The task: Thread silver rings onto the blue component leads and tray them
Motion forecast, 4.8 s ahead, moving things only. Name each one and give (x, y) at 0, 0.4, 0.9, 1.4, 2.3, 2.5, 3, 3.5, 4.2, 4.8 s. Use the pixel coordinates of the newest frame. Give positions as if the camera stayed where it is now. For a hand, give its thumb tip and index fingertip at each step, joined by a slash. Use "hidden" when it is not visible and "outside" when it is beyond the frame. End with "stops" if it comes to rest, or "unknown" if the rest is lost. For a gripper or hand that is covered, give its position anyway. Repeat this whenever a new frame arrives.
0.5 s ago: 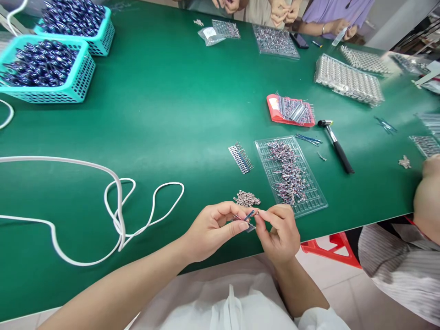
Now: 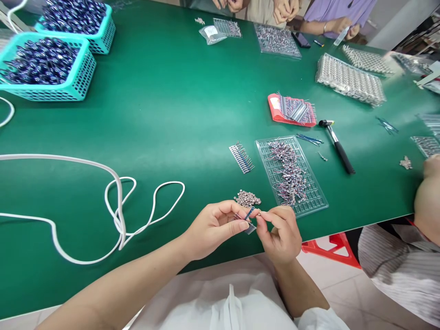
left hand: (251, 225)/(243, 224) (250, 222)/(243, 222) (249, 224)/(247, 225) (248, 223)/(247, 225) (251, 218)/(243, 217) (250, 215)/(243, 214) (250, 218)/(244, 215) (249, 219)/(245, 215) (248, 218)/(245, 217) (247, 219)/(244, 219)

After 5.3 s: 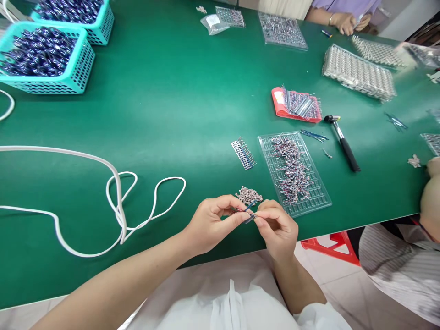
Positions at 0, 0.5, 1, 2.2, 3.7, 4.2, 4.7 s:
blue component lead strip: (250, 215) (248, 219) (248, 223) (252, 219) (240, 194) stops
small silver ring: (254, 215) (252, 218) (253, 221) (255, 218) (285, 196) hidden hidden
left hand: (249, 215)/(245, 216) (249, 217)/(244, 220) (251, 222)/(246, 225) (252, 221)/(251, 222) (241, 197)/(235, 199) stops
right hand: (257, 219)/(257, 218) (255, 222)/(254, 221) (254, 226)/(253, 221) (260, 220)/(258, 219) (287, 202)/(284, 196) (248, 211)/(240, 207) (246, 212)/(239, 209)

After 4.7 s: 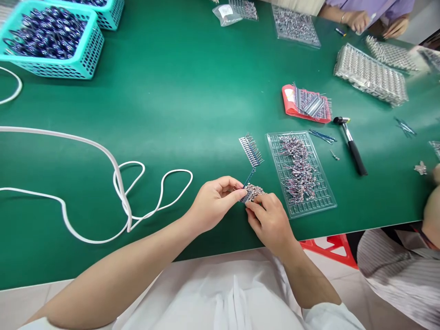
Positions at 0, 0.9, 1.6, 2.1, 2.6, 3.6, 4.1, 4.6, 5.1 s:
blue component lead strip: (246, 190) (255, 206) (259, 211) (262, 218) (261, 213) (256, 206) (256, 208) (256, 210) (256, 214)
small silver ring: (246, 204) (257, 203) (265, 204) (269, 204) (266, 204) (262, 208) (260, 209) (260, 211) (259, 215)
left hand: (247, 192)/(243, 192) (253, 208)/(251, 209) (259, 215)/(254, 214) (256, 220)/(259, 223) (257, 216)/(256, 219) (258, 206)/(252, 208) (256, 208)/(254, 209) (254, 209)/(254, 214) (255, 212)/(253, 218)
right hand: (251, 209)/(244, 206) (263, 207)/(258, 206) (269, 208)/(269, 208) (270, 207)/(270, 207) (268, 208)/(269, 208) (265, 212)/(265, 213) (263, 212)/(264, 214) (263, 214)/(263, 215) (261, 220)/(260, 217)

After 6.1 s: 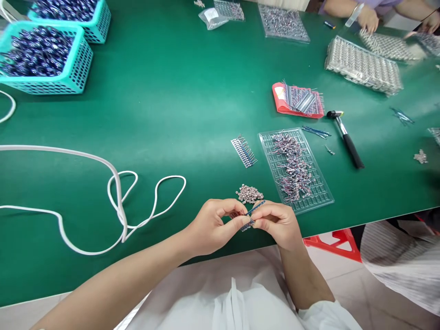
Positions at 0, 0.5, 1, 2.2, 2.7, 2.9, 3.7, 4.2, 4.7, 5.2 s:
blue component lead strip: (250, 218) (253, 213) (252, 211) (240, 191) stops
small silver ring: (252, 220) (257, 214) (256, 211) (297, 189) hidden hidden hidden hidden hidden hidden
left hand: (249, 218)/(247, 224) (250, 216)/(249, 216) (250, 214)/(247, 213) (241, 196)/(237, 197) (239, 192)/(235, 192) (240, 194)/(235, 193) stops
right hand: (252, 223)/(252, 222) (260, 216)/(257, 216) (258, 214)/(256, 214) (299, 193)/(296, 185) (251, 206)/(244, 203) (250, 206)/(245, 208) (253, 208)/(250, 212) (260, 213)/(254, 213) (256, 213)/(251, 212) (253, 211)/(250, 216)

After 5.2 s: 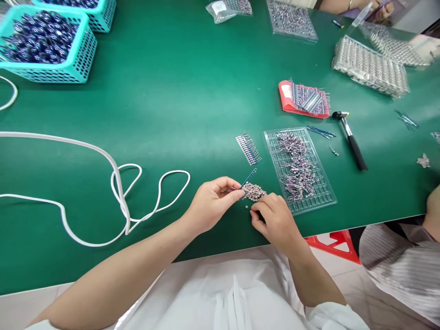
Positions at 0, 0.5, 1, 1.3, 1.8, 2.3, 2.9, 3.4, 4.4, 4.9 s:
blue component lead strip: (245, 186) (256, 211) (254, 207) (254, 206) (251, 204) (254, 202) (255, 204) (255, 204) (253, 215) (255, 217)
small silver ring: (251, 210) (263, 204) (261, 202) (260, 202) (260, 202) (265, 206) (261, 207) (260, 206) (256, 217) (257, 218)
left hand: (246, 192)/(242, 193) (257, 213)/(251, 214) (256, 210)/(248, 212) (256, 211)/(249, 212) (254, 206)/(246, 207) (255, 207)/(250, 205) (255, 211)/(251, 209) (253, 209)/(251, 208) (253, 214)/(251, 221) (255, 216)/(253, 226)
right hand: (256, 209)/(253, 213) (266, 205)/(265, 206) (265, 205)/(263, 205) (264, 206)/(262, 204) (264, 207)/(261, 205) (267, 212)/(265, 209) (264, 212)/(262, 208) (263, 211)/(261, 209) (256, 221)/(257, 217) (258, 223)/(256, 219)

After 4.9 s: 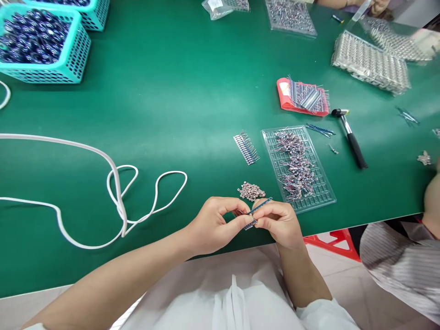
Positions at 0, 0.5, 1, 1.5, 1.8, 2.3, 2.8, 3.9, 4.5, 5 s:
blue component lead strip: (252, 217) (255, 208) (254, 217) (256, 225) (254, 222) (245, 189) (242, 186) (255, 209) (257, 216) (256, 212)
small silver ring: (254, 219) (257, 210) (258, 217) (260, 226) (267, 220) (300, 184) hidden hidden hidden hidden
small silver ring: hidden hidden hidden hidden hidden (260, 205) (249, 210) (261, 207) (264, 205) (263, 204)
left hand: (252, 217)/(250, 226) (253, 213)/(252, 209) (249, 215)/(251, 223) (253, 225)/(251, 232) (253, 222)/(252, 229) (244, 196)/(240, 195) (244, 191)/(239, 191) (250, 211)/(250, 214) (251, 218)/(252, 219) (253, 215)/(248, 217)
right hand: (256, 224)/(254, 220) (261, 213)/(258, 213) (260, 219)/(258, 219) (263, 228)/(261, 230) (274, 222)/(270, 223) (303, 186)/(300, 182) (255, 212)/(248, 210) (265, 208)/(262, 212) (265, 209)/(263, 206) (265, 209)/(264, 208)

